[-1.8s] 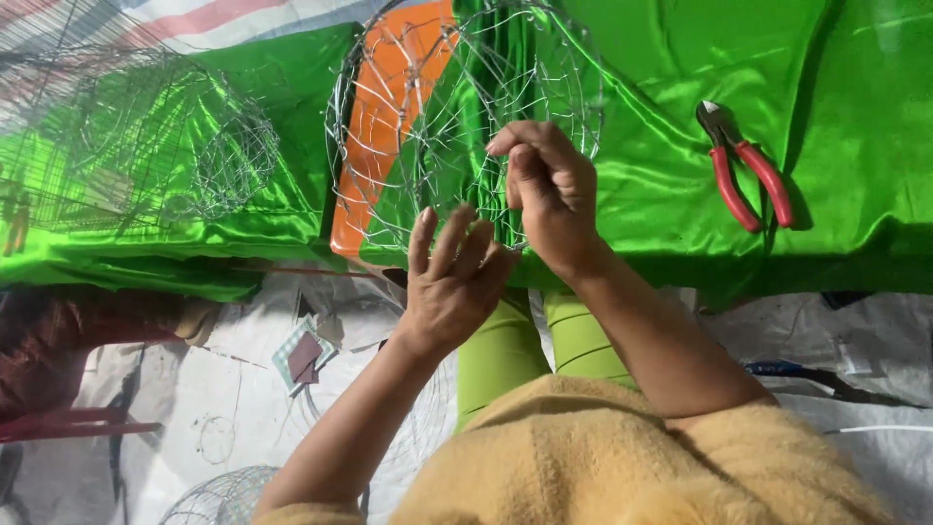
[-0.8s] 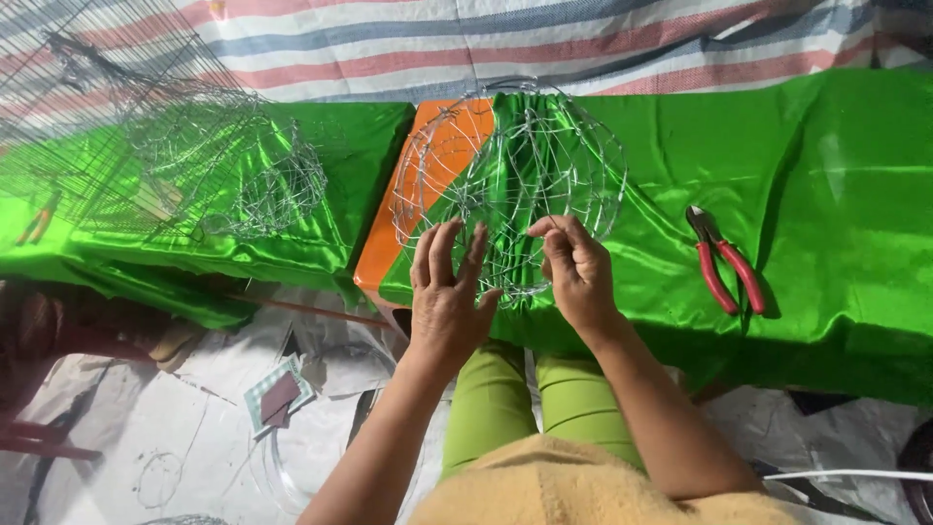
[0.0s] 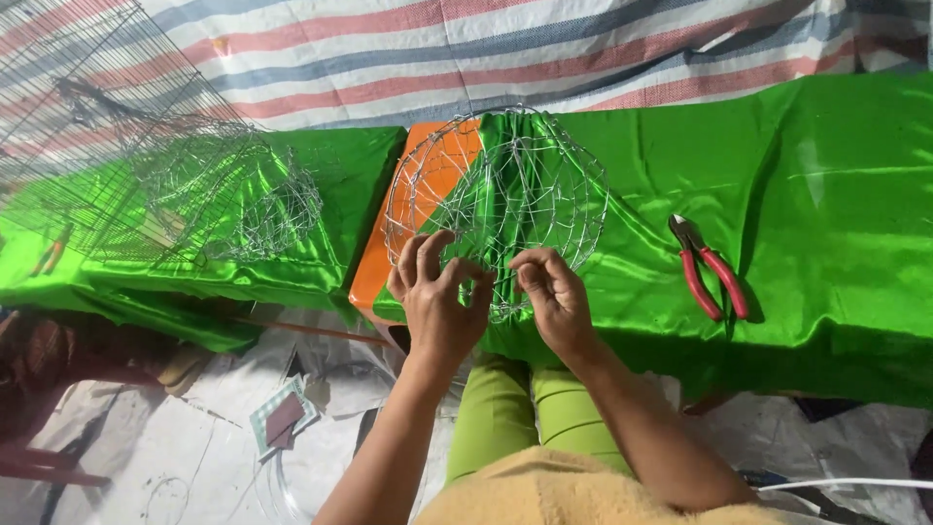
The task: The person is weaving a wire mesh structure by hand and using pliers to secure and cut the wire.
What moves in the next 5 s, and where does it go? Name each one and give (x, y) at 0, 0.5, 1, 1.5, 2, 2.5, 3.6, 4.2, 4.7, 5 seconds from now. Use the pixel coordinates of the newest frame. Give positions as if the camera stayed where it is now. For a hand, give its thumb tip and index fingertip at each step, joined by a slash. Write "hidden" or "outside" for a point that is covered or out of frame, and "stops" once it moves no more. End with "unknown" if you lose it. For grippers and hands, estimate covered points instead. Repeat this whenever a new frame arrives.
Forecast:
round woven wire basket: (496, 209) (503, 213) (500, 218) (480, 223) (486, 224) (495, 230) (498, 225) (497, 223) (503, 228) (505, 227)
left hand: (491, 272)/(479, 274) (494, 279)/(486, 286) (490, 291)/(478, 281) (448, 205)/(460, 177) (460, 208)/(467, 189) (474, 216)/(485, 208) (468, 211)/(473, 196) (467, 203)/(483, 192) (489, 205)/(495, 188) (494, 220)/(500, 198)
right hand: (523, 270)/(512, 261) (492, 258)/(489, 260) (487, 267)/(484, 274) (469, 284)/(467, 285) (490, 271)/(486, 256) (491, 263)/(488, 230) (496, 276)/(482, 237) (491, 295)/(482, 253) (500, 299)/(491, 267) (493, 301)/(489, 282)

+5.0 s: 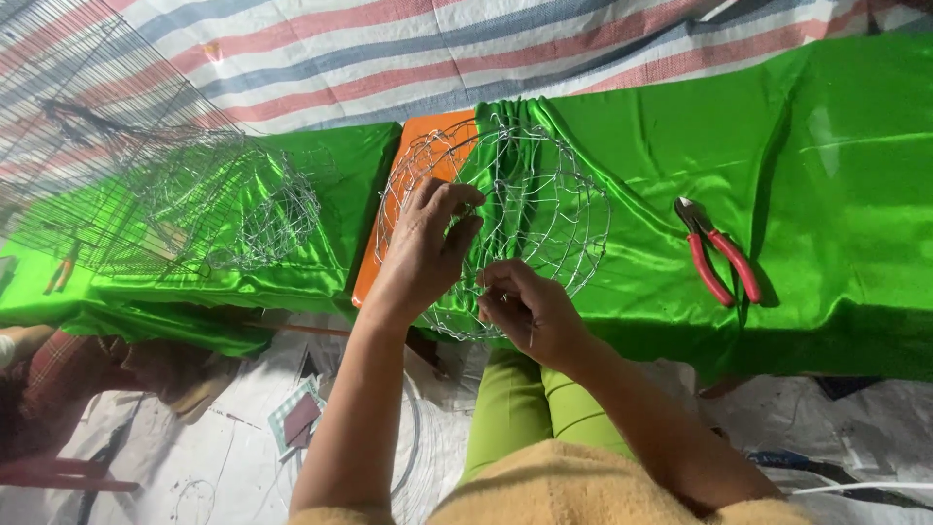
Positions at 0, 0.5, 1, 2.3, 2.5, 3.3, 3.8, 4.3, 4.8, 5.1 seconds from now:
round woven wire basket: (491, 226) (501, 228) (503, 229) (489, 226) (494, 230) (485, 221) (456, 212) (454, 214) (484, 218) (470, 212)
left hand: (479, 220)/(482, 197) (485, 238)/(485, 214) (480, 242)/(478, 219) (472, 209)/(460, 217) (494, 224)/(471, 224) (468, 208)/(459, 204) (467, 251)/(440, 242) (491, 279)/(468, 288) (516, 306)/(502, 314) (511, 301)/(497, 317)
right hand: (485, 304)/(479, 285) (486, 296)/(482, 290) (502, 300)/(498, 294) (515, 286)/(496, 295) (532, 273)/(526, 296) (513, 284)/(506, 285) (496, 259)/(499, 260) (500, 242)/(488, 239) (502, 245)/(486, 250) (504, 234)/(488, 243)

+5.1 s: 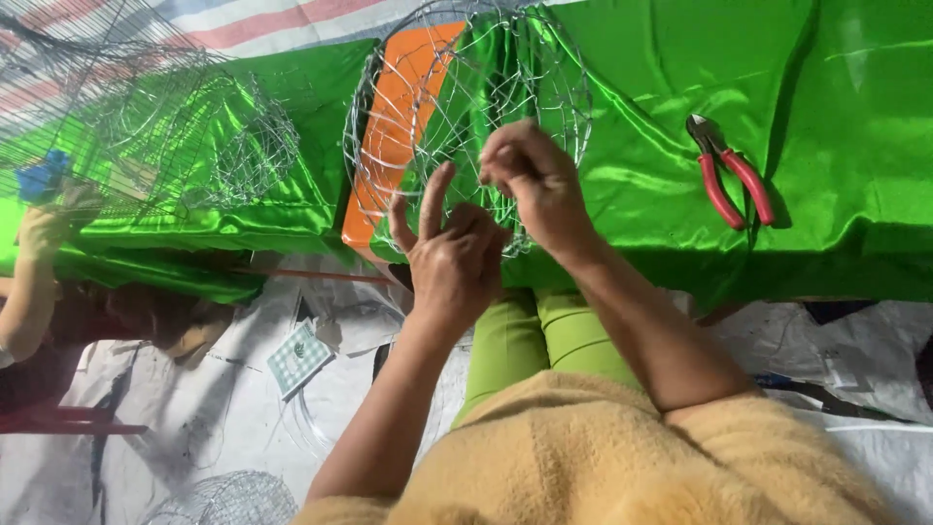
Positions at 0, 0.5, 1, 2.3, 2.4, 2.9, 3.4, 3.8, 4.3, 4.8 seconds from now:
round woven wire basket: (468, 125) (473, 130) (480, 126) (477, 125) (481, 123) (488, 123) (486, 131) stops
left hand: (512, 225)/(496, 242) (510, 219)/(497, 229) (507, 229)/(496, 230) (505, 214)/(487, 215) (508, 215)/(488, 220) (497, 242)/(497, 230) (493, 232)/(490, 239) (496, 232)/(499, 241) (497, 241)/(502, 245) (503, 241)/(499, 250)
right hand: (505, 148)/(489, 159) (501, 219)/(500, 197) (503, 210)/(503, 205) (512, 221)/(519, 216) (514, 220)/(520, 215) (516, 219)/(515, 219) (504, 209)/(504, 213) (505, 216)/(500, 218) (502, 205)/(501, 203) (478, 209)/(475, 206)

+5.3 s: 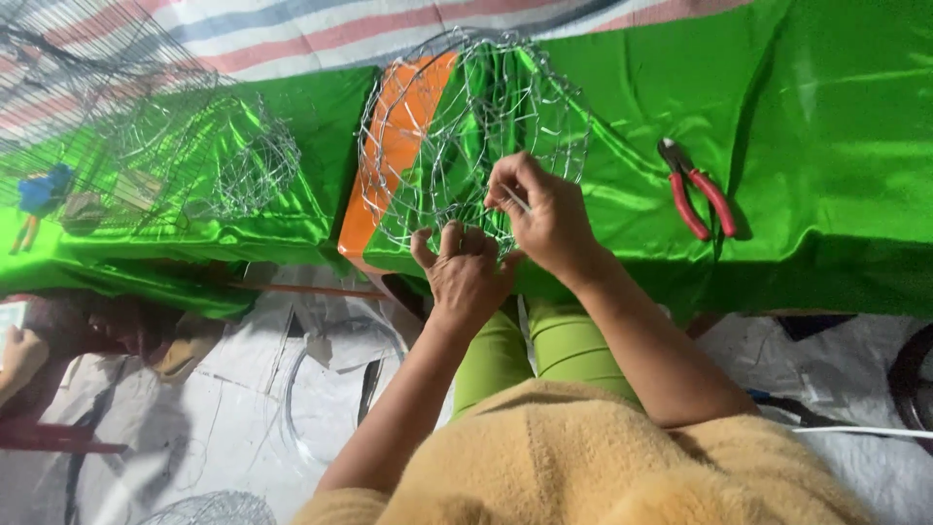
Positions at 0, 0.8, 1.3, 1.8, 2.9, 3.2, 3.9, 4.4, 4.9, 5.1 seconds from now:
round woven wire basket: (472, 143) (474, 154) (480, 152) (490, 157) (482, 158) (481, 158) (473, 155) (469, 152) (478, 158) (478, 165)
left hand: (516, 255)/(489, 254) (522, 260)/(502, 273) (445, 161)/(445, 138) (480, 138)/(483, 113) (475, 130)/(475, 133) (473, 127)/(473, 133) (451, 105)/(452, 105) (436, 90)/(431, 86) (442, 62)/(438, 61) (449, 57)/(453, 60)
right hand: (487, 189)/(490, 188) (471, 171)/(473, 195) (478, 178)/(468, 195) (521, 166)/(511, 165) (527, 146)/(511, 110) (547, 172)/(526, 159) (501, 179)/(485, 168) (482, 195)/(467, 140) (482, 186)/(469, 122) (479, 188)/(467, 124)

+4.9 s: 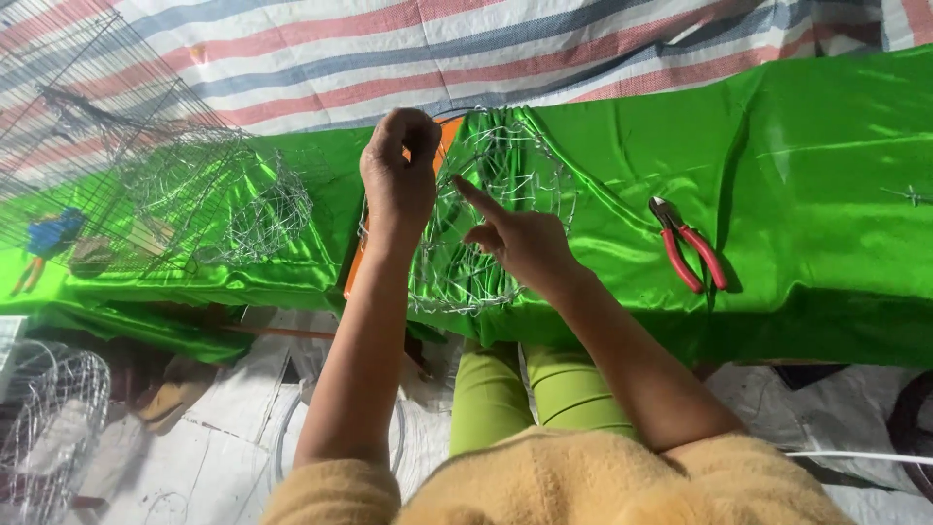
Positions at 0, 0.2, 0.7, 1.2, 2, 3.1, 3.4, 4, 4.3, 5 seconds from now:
left hand: (438, 126)/(434, 126) (444, 122)/(447, 125) (434, 143)/(438, 149) (462, 155)/(461, 146) (478, 205)/(461, 187) (459, 238)/(472, 223) (459, 240)/(474, 224) (458, 236)/(473, 225) (459, 236)/(475, 223) (486, 241)/(480, 228)
right hand: (471, 234)/(461, 177) (469, 235)/(459, 178) (463, 173)/(462, 166) (474, 185)/(463, 178) (481, 162)/(494, 173) (489, 192)/(493, 178) (493, 195)/(496, 187) (487, 192)/(492, 199) (481, 203)/(479, 165) (478, 216)/(489, 198)

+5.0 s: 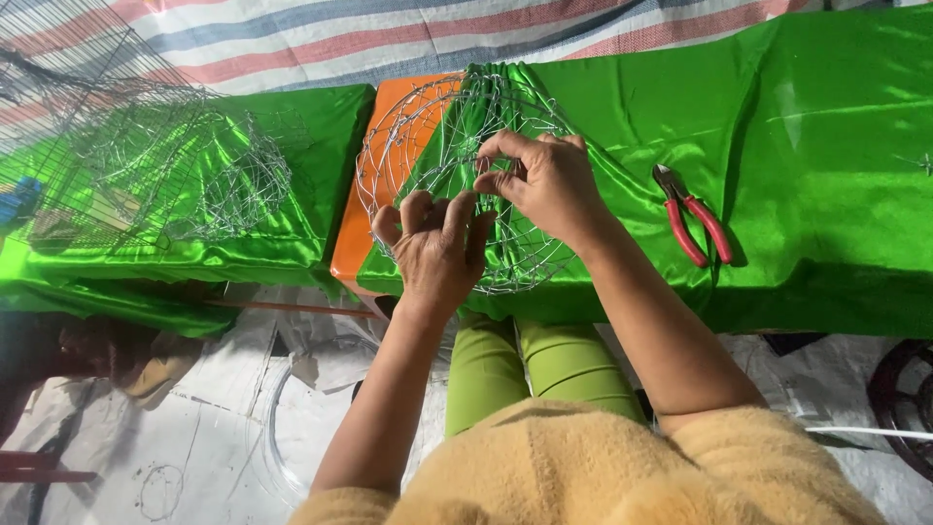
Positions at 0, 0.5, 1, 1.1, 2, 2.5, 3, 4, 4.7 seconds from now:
left hand: (483, 210)/(476, 197) (481, 207)/(473, 200) (475, 203)/(474, 195) (472, 198)/(476, 196) (475, 206)/(464, 183) (464, 211)/(464, 194) (472, 201)/(481, 186) (502, 198)/(488, 189) (500, 197)/(494, 196)
right hand: (474, 184)/(485, 164) (469, 175)/(481, 166) (483, 164)/(487, 159) (485, 162)/(491, 160) (488, 155)/(497, 149) (497, 163)/(502, 159) (506, 156)/(507, 169) (504, 163)/(506, 174) (504, 162)/(516, 192)

